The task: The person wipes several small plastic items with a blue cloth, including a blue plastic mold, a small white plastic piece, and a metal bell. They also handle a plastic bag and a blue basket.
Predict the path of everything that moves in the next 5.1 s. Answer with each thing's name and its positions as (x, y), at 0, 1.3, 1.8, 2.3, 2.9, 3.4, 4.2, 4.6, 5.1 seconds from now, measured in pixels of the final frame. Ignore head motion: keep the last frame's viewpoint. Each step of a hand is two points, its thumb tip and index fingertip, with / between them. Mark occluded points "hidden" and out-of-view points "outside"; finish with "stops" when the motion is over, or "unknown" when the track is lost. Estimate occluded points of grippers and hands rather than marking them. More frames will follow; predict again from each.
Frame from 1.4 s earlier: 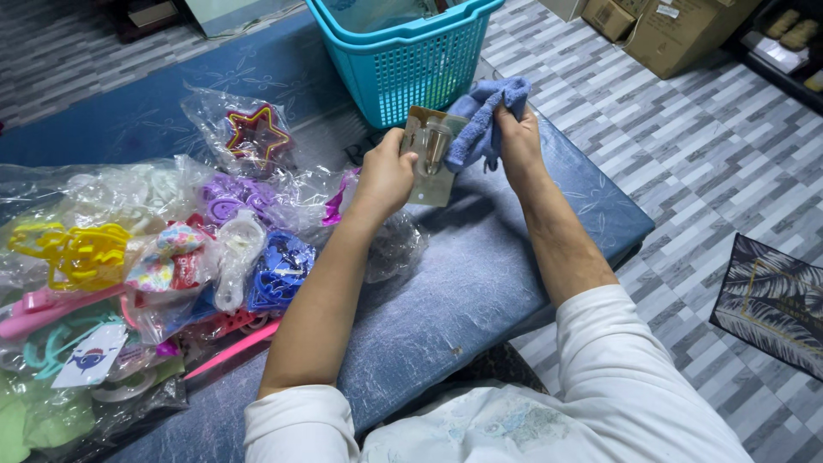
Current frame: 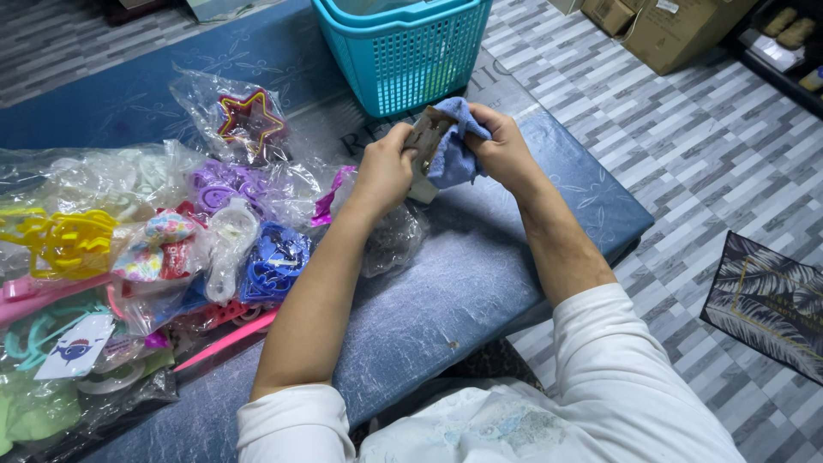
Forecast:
blue cloth: (454, 141) (479, 124) (468, 134) (454, 147) (446, 148) (467, 132) (424, 165) (453, 150) (485, 128)
metal piping nozzle on a card pack: (426, 148) (428, 135) (434, 131) (424, 125) (403, 102) (409, 131) (399, 123) (425, 116) (425, 127)
left hand: (414, 148)/(415, 133) (408, 138)/(411, 123) (409, 135)/(412, 123) (407, 133)/(409, 117) (409, 118)/(366, 88) (403, 131)/(401, 92) (398, 122)/(392, 107) (395, 114)/(376, 104) (395, 114)/(401, 116)
right hand: (460, 135)/(447, 114) (489, 95)/(476, 98) (481, 101)/(466, 106) (448, 126)/(445, 114) (438, 133)/(444, 131) (472, 112)/(475, 102) (419, 172)/(411, 119) (451, 128)/(452, 119) (504, 96)/(492, 103)

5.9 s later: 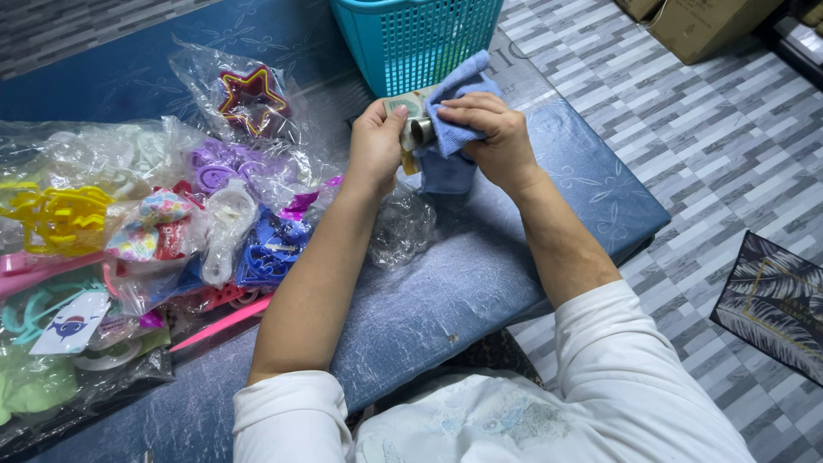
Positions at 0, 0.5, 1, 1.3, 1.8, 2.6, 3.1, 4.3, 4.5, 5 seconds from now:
blue cloth: (453, 125) (447, 118) (463, 135) (479, 125) (454, 120) (467, 147) (467, 137) (406, 166) (409, 167) (422, 171)
metal piping nozzle on a card pack: (419, 126) (422, 103) (432, 104) (432, 109) (435, 158) (432, 102) (396, 81) (193, 164) stops
clear plastic wrapper with magenta strip: (304, 194) (304, 194) (304, 194) (304, 194) (304, 194) (304, 194) (304, 194) (304, 194) (251, 202) (275, 138)
left hand: (400, 105)/(413, 106) (395, 104)/(406, 99) (399, 103)/(411, 99) (397, 98)/(408, 99) (428, 127)/(440, 121) (405, 94)/(409, 93) (356, 77)/(356, 69) (303, 209)/(284, 178) (285, 189)/(284, 182) (315, 128)/(314, 123)
right hand: (459, 139)/(445, 109) (428, 153)/(456, 79) (482, 99)/(481, 88) (513, 83)/(510, 72) (441, 133)/(439, 120) (479, 95)/(472, 89) (488, 92)/(479, 96) (406, 134)/(400, 118) (412, 132)/(407, 120) (424, 122)/(416, 93)

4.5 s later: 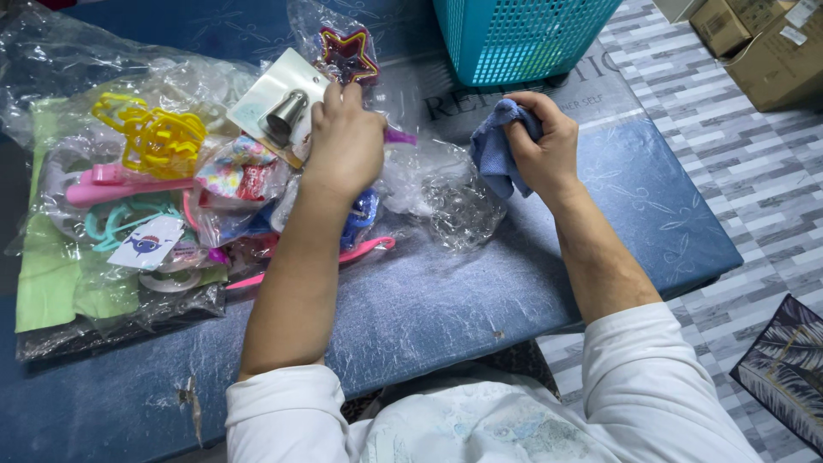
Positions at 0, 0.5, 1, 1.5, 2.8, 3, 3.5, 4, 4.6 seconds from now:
blue cloth: (498, 148) (516, 153) (526, 144) (537, 147) (511, 133) (543, 119) (515, 164) (501, 185) (519, 173)
clear plastic wrapper with magenta strip: (399, 131) (449, 68) (475, 80) (502, 124) (507, 77) (482, 132) (491, 132) (497, 128) (469, 93)
left hand: (376, 142)/(376, 135) (429, 85)/(428, 81) (400, 68)/(404, 64) (476, 154)/(499, 97) (485, 135)/(486, 104) (489, 171)/(509, 160) (472, 157)/(489, 156) (494, 134)/(490, 129) (427, 73)/(434, 79)
right hand: (511, 114)/(510, 100) (534, 104)/(531, 73) (560, 82)/(552, 79) (555, 89)/(543, 87) (532, 136)/(530, 100) (503, 129)/(495, 101) (517, 132)/(521, 88) (492, 147)/(504, 106) (523, 125)/(528, 114)

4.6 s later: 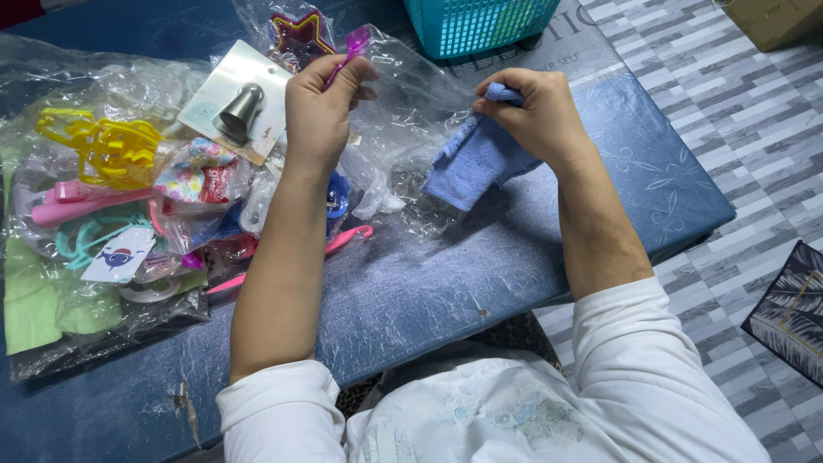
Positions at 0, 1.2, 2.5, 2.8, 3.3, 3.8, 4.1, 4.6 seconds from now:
blue cloth: (478, 154) (469, 140) (176, 370) (180, 363) (196, 336) (390, 140) (477, 160) (493, 122)
clear plastic wrapper with magenta strip: (401, 80) (385, 104) outside (16, 359) outside outside stops
clear bag of metal cutters: (418, 193) (418, 193) (418, 193) (418, 193) (418, 193) (418, 193) (418, 193) (375, 202)
left hand: (365, 62)/(375, 67) (367, 85)/(361, 79) outside (18, 381)/outside (20, 338)/outside (287, 184)/(294, 158) (337, 152)/(338, 152) (306, 122)/(319, 120)
right hand: (476, 104)/(479, 92) (469, 80)/(488, 35) (108, 364)/(80, 360) (109, 361)/(83, 353) (123, 324)/(94, 318) (382, 48)/(396, 61) (449, 81)/(456, 81) (372, 159)/(360, 92)

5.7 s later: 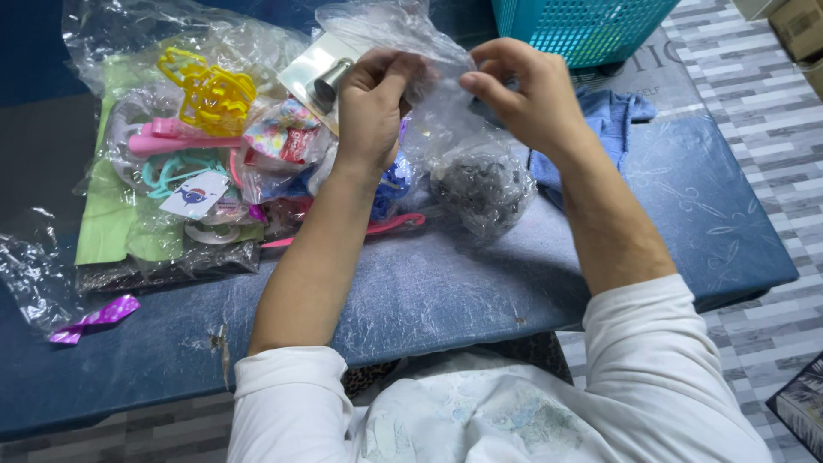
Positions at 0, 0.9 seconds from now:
blue cloth: (598, 135) (515, 80)
left hand: (411, 56)/(417, 55) (447, 93)/(456, 81)
right hand: (470, 82)/(478, 62) (545, 60)/(548, 57)

